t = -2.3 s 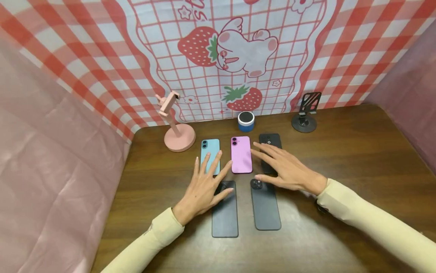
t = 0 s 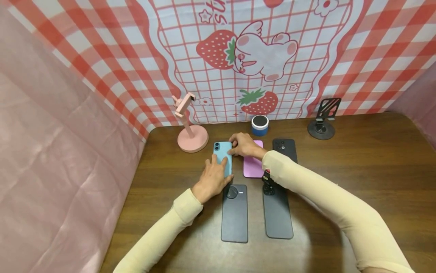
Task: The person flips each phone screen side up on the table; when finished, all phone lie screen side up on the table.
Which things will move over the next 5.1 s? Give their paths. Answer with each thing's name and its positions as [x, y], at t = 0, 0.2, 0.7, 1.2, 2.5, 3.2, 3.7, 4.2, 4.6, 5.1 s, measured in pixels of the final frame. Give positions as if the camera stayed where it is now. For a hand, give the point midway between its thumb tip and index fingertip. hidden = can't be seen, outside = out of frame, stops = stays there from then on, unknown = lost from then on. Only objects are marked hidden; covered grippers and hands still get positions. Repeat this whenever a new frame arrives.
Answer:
left hand: [230, 165] [230, 166] [229, 165] [227, 163] [219, 160] [210, 160] [212, 166] stops

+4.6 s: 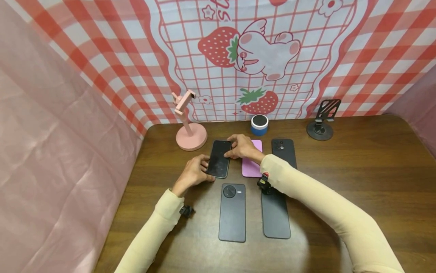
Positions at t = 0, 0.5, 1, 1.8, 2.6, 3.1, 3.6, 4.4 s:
left hand: [213, 168] [213, 168] [214, 169] [222, 163] [246, 162] [255, 164] [261, 168] [262, 168]
right hand: [226, 148] [233, 144] [247, 141] [260, 142] stops

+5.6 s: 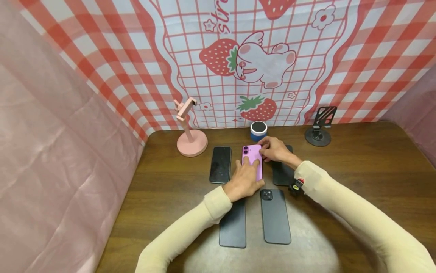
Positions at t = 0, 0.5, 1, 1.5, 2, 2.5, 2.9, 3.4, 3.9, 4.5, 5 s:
left hand: [261, 172] [259, 168] [257, 163] [254, 162] [246, 163] [242, 166] [242, 168] [242, 167] [243, 167] [247, 165] [265, 164]
right hand: [259, 148] [258, 146] [258, 145] [256, 151] [254, 153] [254, 154] [256, 154] [256, 155] [256, 154] [262, 153] [273, 151]

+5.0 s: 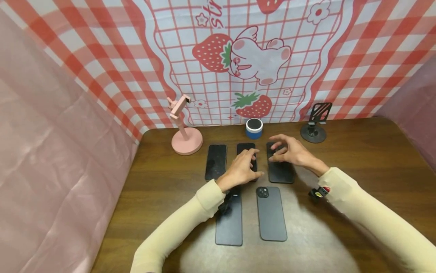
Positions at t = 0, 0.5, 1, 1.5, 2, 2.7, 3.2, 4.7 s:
left hand: [261, 162] [276, 164] [286, 168] [291, 171] [291, 170] [291, 169] [291, 168] [288, 162]
right hand: [269, 149] [278, 149] [284, 145] stops

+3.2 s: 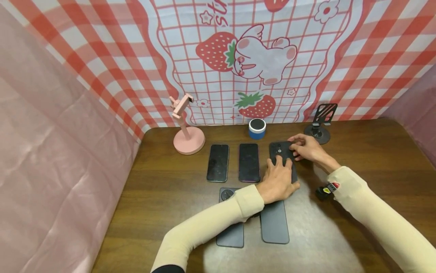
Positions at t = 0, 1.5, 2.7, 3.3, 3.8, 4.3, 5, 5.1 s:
left hand: [295, 170] [291, 163] [275, 159] [270, 160] [271, 161] stops
right hand: [288, 143] [289, 145] [284, 151] [284, 153] [286, 154] [287, 154] stops

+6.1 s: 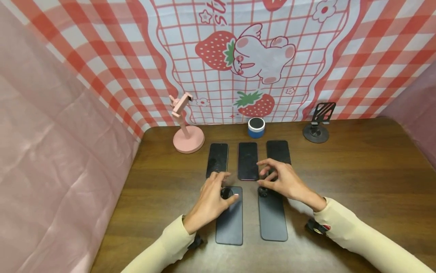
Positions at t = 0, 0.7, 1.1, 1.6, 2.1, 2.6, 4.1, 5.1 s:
left hand: [235, 185] [240, 211] [243, 221] [244, 224] [243, 222] [241, 222] [232, 210] [222, 205]
right hand: [258, 174] [241, 188] [239, 188] [238, 190] [237, 190] [237, 189] [233, 188] [234, 193]

